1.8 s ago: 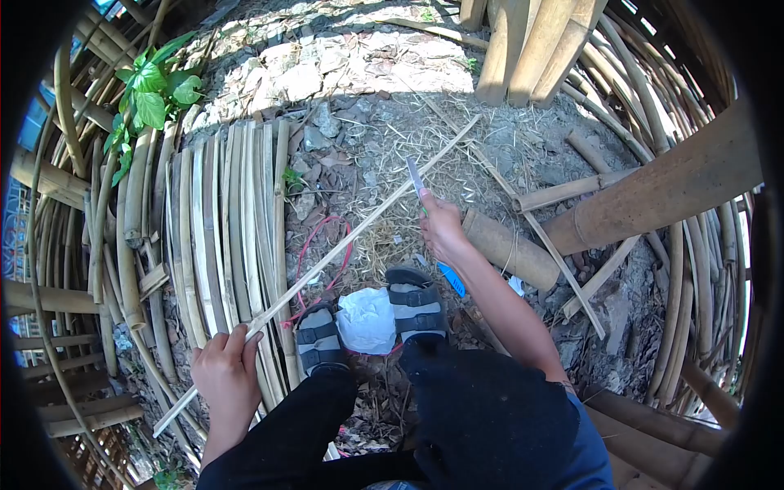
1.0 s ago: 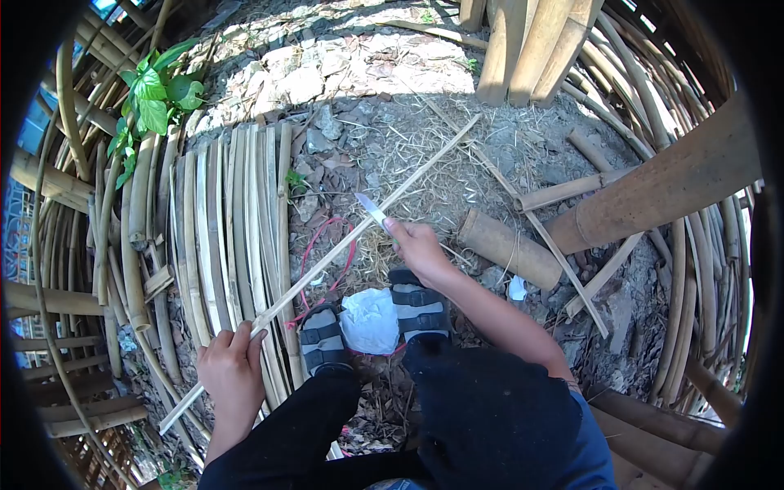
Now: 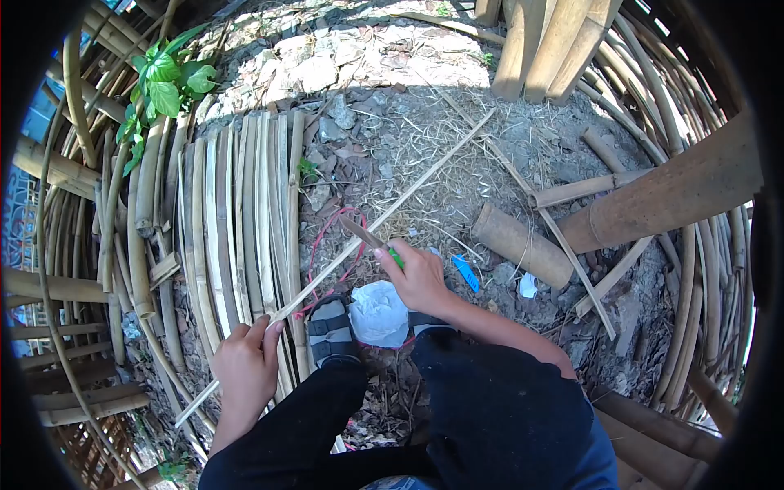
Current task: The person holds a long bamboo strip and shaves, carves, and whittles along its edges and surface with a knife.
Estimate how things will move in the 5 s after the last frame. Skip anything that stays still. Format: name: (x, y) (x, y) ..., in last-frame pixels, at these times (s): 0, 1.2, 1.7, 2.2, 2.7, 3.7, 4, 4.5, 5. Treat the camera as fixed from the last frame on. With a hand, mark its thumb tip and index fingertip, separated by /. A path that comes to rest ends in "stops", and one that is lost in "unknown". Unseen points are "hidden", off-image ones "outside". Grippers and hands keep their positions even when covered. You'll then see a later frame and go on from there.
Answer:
long flat bamboo strip: (336, 262) (342, 260) (340, 259) (343, 255) (343, 258) (347, 255) stops
green-handled knife: (380, 246) (400, 227) (419, 211) (392, 247) (401, 239) (416, 216) (427, 204) (449, 183) (455, 196)
left hand: (277, 326)/(267, 322) (278, 326)/(271, 338) (277, 327)/(267, 332) (280, 329)/(263, 330) (287, 334)/(270, 335) stops
right hand: (381, 253)/(392, 258) (399, 237)/(406, 238) (417, 218)/(425, 226) (394, 254)/(402, 253) (404, 244)/(415, 248) (415, 221)/(434, 231) (425, 207)/(443, 221) (445, 187)/(460, 199) (445, 201)/(462, 205)

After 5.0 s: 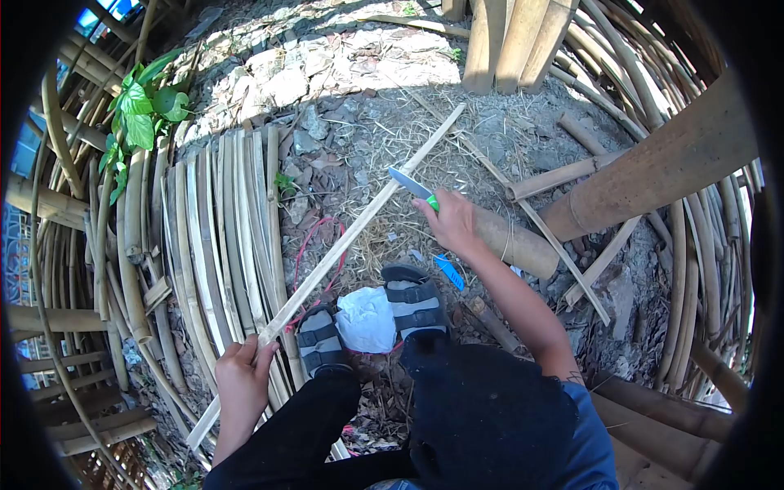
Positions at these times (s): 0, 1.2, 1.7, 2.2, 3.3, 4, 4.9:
long flat bamboo strip: (325, 266) (310, 299) (310, 298) (319, 282) (335, 269) stops
green-handled knife: (428, 197) (336, 289) (342, 276) (373, 229) (402, 212) (393, 218) (401, 214)
left hand: (273, 346)/(259, 349) (281, 357)/(268, 357) (281, 361)/(268, 361) (278, 362)/(268, 364) (279, 363)/(274, 371) (278, 364)/(274, 374) (275, 371)/(279, 381)
right hand: (417, 203)/(436, 205) (336, 286)/(353, 313) (340, 277)/(355, 302) (372, 224)/(383, 249) (397, 212)/(407, 234) (390, 214)/(401, 238) (399, 210)/(405, 236)

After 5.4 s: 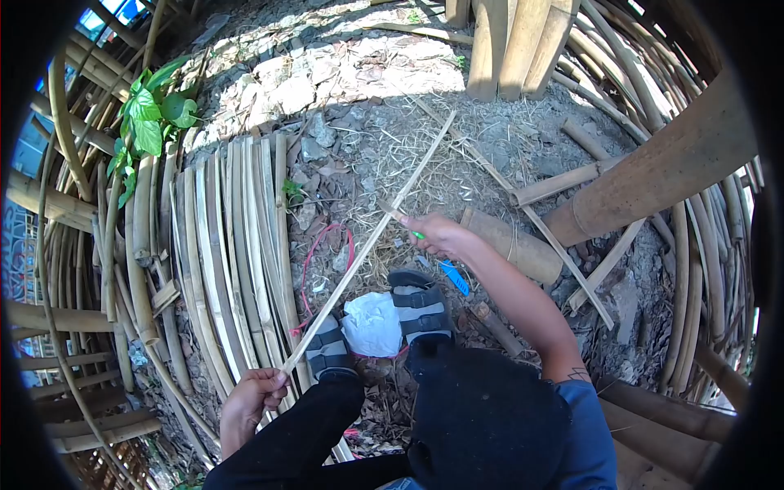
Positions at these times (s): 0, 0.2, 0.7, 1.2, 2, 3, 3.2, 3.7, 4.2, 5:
long flat bamboo strip: (347, 277) (346, 280) (348, 277) (346, 279) (344, 278) (344, 278) (344, 278) (344, 278) (342, 279) (283, 279)
green-handled knife: (407, 223) (430, 193) (394, 245) (429, 188) (409, 221) (381, 259) (408, 210) (393, 233) (397, 237) (459, 151)
left hand: (283, 374)/(287, 384) (283, 376)/(286, 386) (283, 373)/(286, 383) (280, 375)/(284, 384) (281, 376)/(284, 387) (282, 374)/(286, 385) (281, 375)/(285, 386) (281, 375)/(285, 386) (280, 377)/(283, 389) (191, 421)/(199, 442)
right hand: (403, 221)/(417, 245) (426, 194)/(435, 215) (386, 241)/(407, 261) (421, 187)/(428, 211) (402, 226)/(415, 241) (384, 249)/(404, 238) (407, 223)/(424, 222) (398, 232)/(416, 226) (396, 244)/(410, 230) (444, 150)/(441, 170)

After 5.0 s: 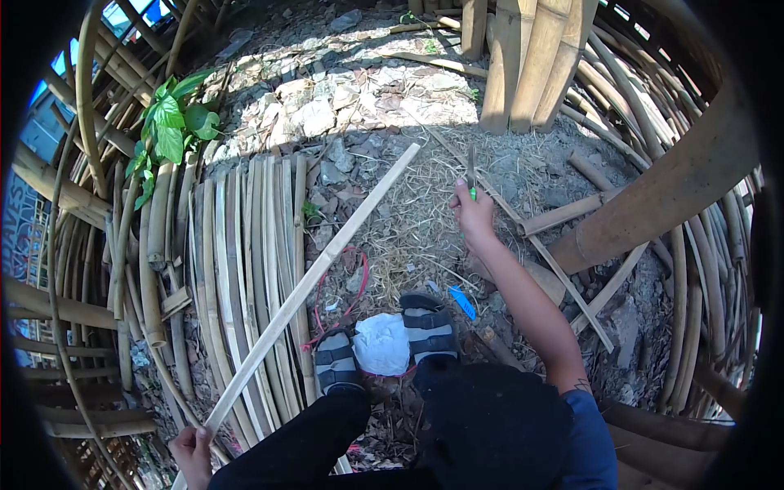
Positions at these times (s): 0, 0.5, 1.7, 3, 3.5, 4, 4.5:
long flat bamboo strip: (300, 294) (324, 308) (273, 255) hidden (375, 207) (371, 286) (354, 310)
green-handled knife: (472, 183) (444, 189) (500, 212) (406, 274) (463, 231) (437, 244) (421, 281)
left hand: (198, 422)/(203, 443) (190, 446)/(194, 463) (128, 351)/(129, 341) unknown
right hand: (458, 182)/(454, 200) (421, 186)/(417, 196) (498, 187)/(490, 184) (395, 261)/(385, 290) (418, 230)/(413, 229) (401, 242)/(400, 242) (427, 266)/(416, 292)

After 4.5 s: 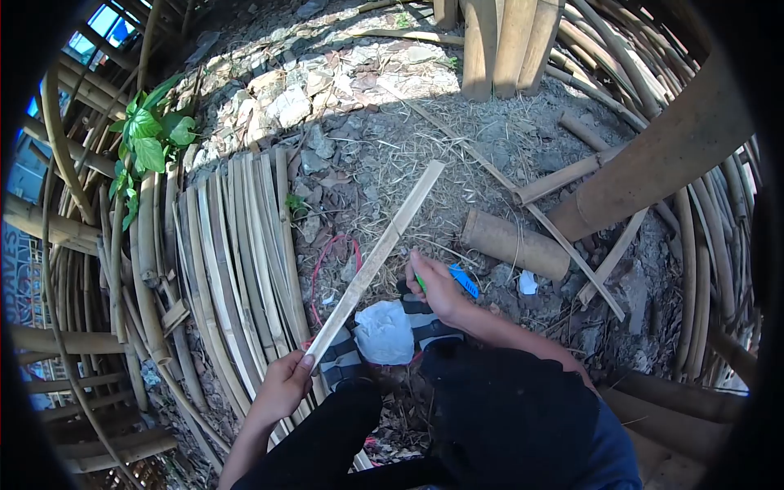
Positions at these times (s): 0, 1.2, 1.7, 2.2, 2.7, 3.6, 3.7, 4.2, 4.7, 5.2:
long flat bamboo strip: (347, 305) (341, 319) (335, 316) (327, 343) (332, 338) (345, 321) stops
green-handled knife: (414, 266) (389, 290) (416, 250) (373, 304) (385, 293) (391, 288) (392, 288) (402, 277) (411, 263) (492, 199)
left hand: (310, 356)/(313, 377) (310, 367)/(312, 391) (303, 372)/(308, 393) (311, 371)/(315, 397) (319, 375)/(319, 397) (318, 377)/(313, 404) (318, 377)/(314, 404) (318, 378)/(314, 405) (319, 378)/(314, 406) (318, 385)/(312, 409)
right hand: (419, 249)/(411, 278) (388, 290)/(402, 307) (414, 249)/(422, 268) (370, 302)/(379, 321) (381, 292)/(394, 310) (390, 290)/(408, 303) (393, 287)/(409, 301) (402, 275)/(416, 288) (413, 261)/(427, 274) (491, 195)/(482, 212)

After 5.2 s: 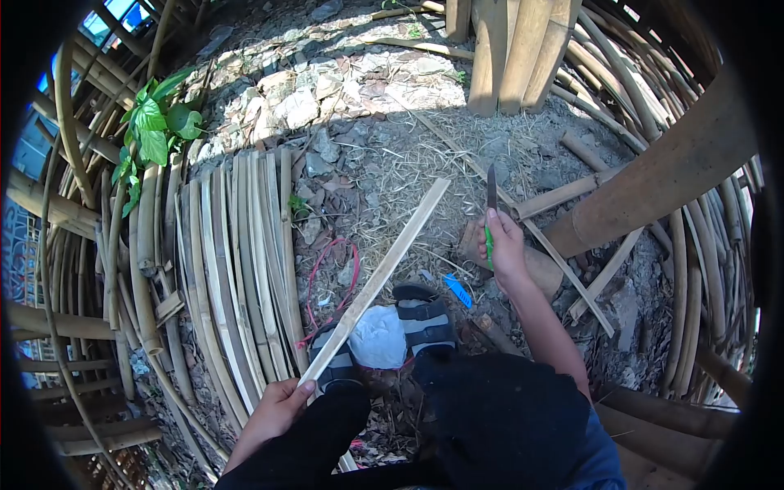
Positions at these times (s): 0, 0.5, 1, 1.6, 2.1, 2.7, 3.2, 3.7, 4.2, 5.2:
long flat bamboo strip: (344, 326) (337, 316) (338, 319) (317, 322) (349, 345) (340, 335) (321, 345) (325, 329) stops
green-handled knife: (491, 213) (368, 295) (363, 302) (409, 265) (414, 277) (408, 287) (354, 305) (357, 299) (365, 297) (388, 272)
left hand: (312, 383)/(305, 407) (308, 366)/(303, 380) (310, 367)/(302, 386) (301, 366)/(299, 386) (332, 358)/(329, 388) (327, 353)/(327, 378) (310, 361)/(312, 383) (309, 359)/(303, 378) stops
right hand: (491, 209)/(480, 225) (370, 293)/(380, 323) (361, 298)/(377, 329) (408, 261)/(415, 293) (415, 277)/(414, 302) (407, 288)/(412, 310) (352, 309)/(364, 327) (355, 300)/(376, 326) (364, 296)/(387, 321) (382, 280)/(402, 304)

